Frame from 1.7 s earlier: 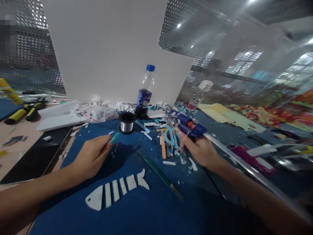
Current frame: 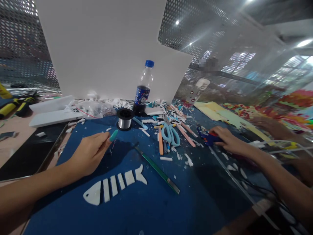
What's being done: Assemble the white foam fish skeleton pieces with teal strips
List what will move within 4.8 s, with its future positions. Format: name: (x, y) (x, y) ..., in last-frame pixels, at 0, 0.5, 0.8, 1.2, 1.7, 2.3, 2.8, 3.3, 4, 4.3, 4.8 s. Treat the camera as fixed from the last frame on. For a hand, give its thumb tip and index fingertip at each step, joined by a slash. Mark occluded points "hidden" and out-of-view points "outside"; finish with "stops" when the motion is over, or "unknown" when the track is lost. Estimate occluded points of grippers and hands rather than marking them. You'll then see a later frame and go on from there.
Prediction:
blue hot glue gun: (209, 137) (203, 137) (205, 138) (197, 135) stops
white foam fish skeleton: (118, 183) (118, 183) (118, 183) (118, 183) (118, 183) (119, 170) (120, 167) stops
right hand: (209, 139)/(207, 135) (208, 142)/(204, 136) (209, 144)/(210, 136) (184, 141)/(186, 130) (137, 172)/(133, 159) (138, 166)/(131, 154) (138, 163)/(129, 156) (138, 162)/(131, 156) (137, 161)/(131, 157) (138, 162)/(133, 155) (138, 161)/(132, 150)

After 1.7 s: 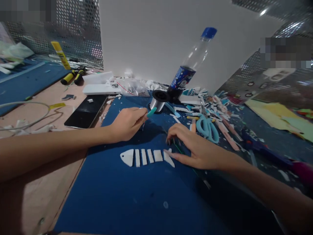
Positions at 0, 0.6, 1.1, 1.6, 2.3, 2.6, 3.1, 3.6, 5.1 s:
white foam fish skeleton: (148, 156) (150, 149) (151, 146) (151, 146) (151, 146) (152, 146) (152, 146) (154, 144) (155, 143)
right hand: (171, 156)/(167, 142) (169, 150)/(164, 137) (169, 148)/(162, 139) (169, 148)/(164, 139) (168, 146)/(164, 140) (169, 148)/(166, 139) (169, 146)/(166, 134) (171, 147)/(169, 131) (174, 144)/(171, 132)

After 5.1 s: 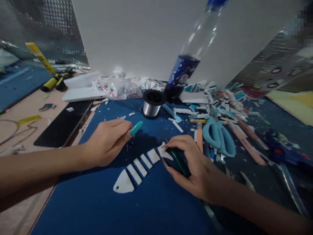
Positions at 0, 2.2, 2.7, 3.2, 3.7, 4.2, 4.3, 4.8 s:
white smartphone: (84, 95) (84, 95) (84, 95) (80, 93) (76, 92) (79, 88) (81, 86) (115, 62)
left hand: (131, 130)/(121, 142) (133, 131)/(124, 142) (135, 139)/(133, 141) (141, 144)/(136, 141) (139, 143)/(137, 140) (138, 143)/(136, 140) (138, 143)/(137, 140) (138, 143)/(134, 145)

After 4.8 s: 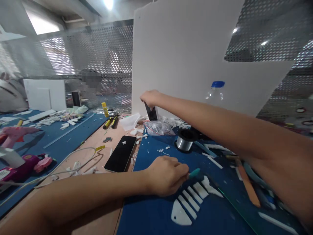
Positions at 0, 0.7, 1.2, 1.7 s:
white smartphone: (152, 112) (171, 125) (170, 127) (167, 112)
right hand: (144, 106)/(144, 102) (159, 118)/(160, 117) (159, 118)/(160, 118) (166, 102)/(168, 101)

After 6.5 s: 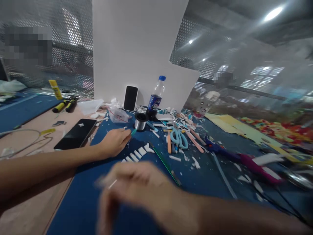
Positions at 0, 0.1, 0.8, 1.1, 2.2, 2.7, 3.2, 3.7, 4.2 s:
white foam fish skeleton: (138, 154) (138, 154) (138, 154) (138, 154) (138, 141) (138, 147) (138, 147) (137, 149) (138, 152)
green craft knife: (166, 165) (166, 165) (166, 165) (166, 165) (162, 162) (161, 157) (160, 147) stops
left hand: (130, 134)/(126, 140) (130, 134)/(126, 140) (130, 133)/(124, 141) (130, 133)/(123, 140) (131, 133)/(124, 140) (131, 132)/(124, 139) (129, 127)/(122, 135) (129, 128)/(122, 136) (130, 130)/(124, 137)
right hand: (120, 182)/(117, 209) (146, 133)/(148, 149) (155, 134)/(156, 138) (151, 144)/(153, 137) (147, 163)/(143, 144) (140, 159)/(139, 150) (145, 170)/(137, 164) (144, 176)/(130, 163) (138, 150)/(136, 136)

